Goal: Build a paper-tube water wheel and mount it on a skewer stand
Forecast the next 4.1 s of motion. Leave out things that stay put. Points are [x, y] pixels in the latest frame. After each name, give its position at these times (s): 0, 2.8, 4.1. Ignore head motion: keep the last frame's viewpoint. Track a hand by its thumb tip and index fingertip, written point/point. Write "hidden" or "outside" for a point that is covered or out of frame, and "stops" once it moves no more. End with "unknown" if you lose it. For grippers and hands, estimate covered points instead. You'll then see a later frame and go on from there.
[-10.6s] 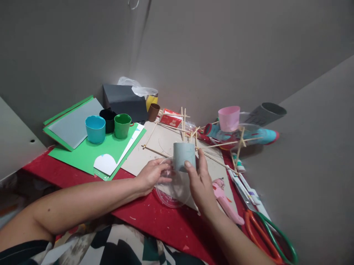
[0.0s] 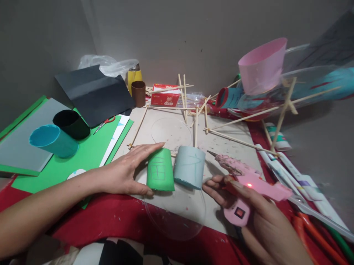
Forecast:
green paper tube: [160, 170] [134, 139] [136, 137]
pink hot glue gun: [251, 186] [202, 213] [186, 205]
left hand: [154, 197]/[164, 144] [126, 130]/[127, 133] [131, 136]/[128, 140]
right hand: [229, 181]/[221, 178] [182, 216]/[183, 207] [174, 206]/[177, 200]

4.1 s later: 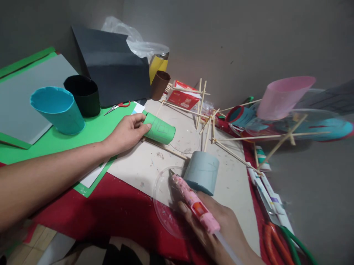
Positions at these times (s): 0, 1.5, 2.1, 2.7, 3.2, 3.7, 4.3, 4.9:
green paper tube: [159, 129] [159, 129] [159, 129] [159, 129] [181, 165] [184, 173] [188, 173] [175, 167]
pink hot glue gun: [195, 205] hidden [204, 225] [234, 216] [255, 210] [247, 196] stops
left hand: [152, 126]/[148, 129] [156, 127]/[150, 131] [154, 127]/[149, 131] [160, 127]/[152, 129] [179, 145]/[173, 151] [189, 155]/[174, 161] [198, 158]/[185, 164] [176, 145]/[177, 142]

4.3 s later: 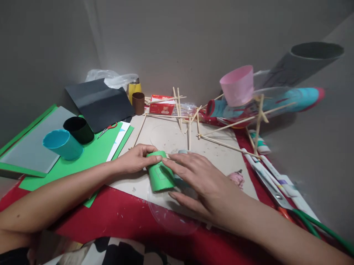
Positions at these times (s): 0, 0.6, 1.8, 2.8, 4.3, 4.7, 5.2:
grey-blue paper tube: [183, 154] [183, 154] [186, 169] [192, 170] [195, 188] [191, 181] [188, 174]
green paper tube: [160, 172] [157, 169] [156, 171] [163, 169] [166, 179] [164, 176] [165, 171]
left hand: [166, 158]/[161, 165] [151, 151]/[154, 148] [144, 186]/[143, 165] [147, 186]/[152, 174] [143, 190]/[146, 189] [143, 188]/[146, 191] [144, 183]/[147, 187]
right hand: [173, 189]/[162, 163] [169, 181]/[158, 164] [201, 187]/[201, 189] [194, 184]/[187, 168] [222, 211]/[219, 213] [198, 202]/[200, 206] [199, 193]/[201, 198]

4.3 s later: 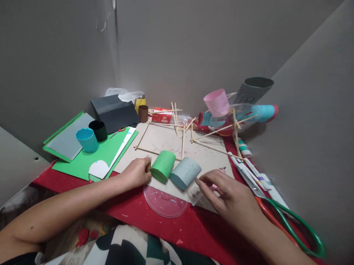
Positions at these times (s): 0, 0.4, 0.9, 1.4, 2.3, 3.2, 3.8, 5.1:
grey-blue paper tube: [185, 173] [183, 170] [182, 166] [182, 162] [184, 162] [186, 164] stops
green paper tube: [163, 166] [162, 166] [163, 163] [161, 160] [168, 153] [165, 156] [167, 156] [162, 161]
clear round plastic lid: [167, 194] [167, 193] [168, 190] [170, 187] [174, 183] [174, 184] [174, 188] [171, 189]
left hand: [145, 174]/[148, 173] [145, 173]/[148, 175] [147, 171]/[149, 173] [153, 171]/[153, 156] [164, 162]/[163, 162] [159, 167]/[152, 160] [167, 177]/[174, 156] [154, 172]/[154, 172]
right hand: [200, 181]/[199, 186] [188, 186]/[190, 191] [189, 180]/[191, 186] [189, 174]/[192, 179] [191, 175]/[192, 178] [193, 174]/[196, 181] [192, 173]/[196, 181] [190, 177]/[192, 184]

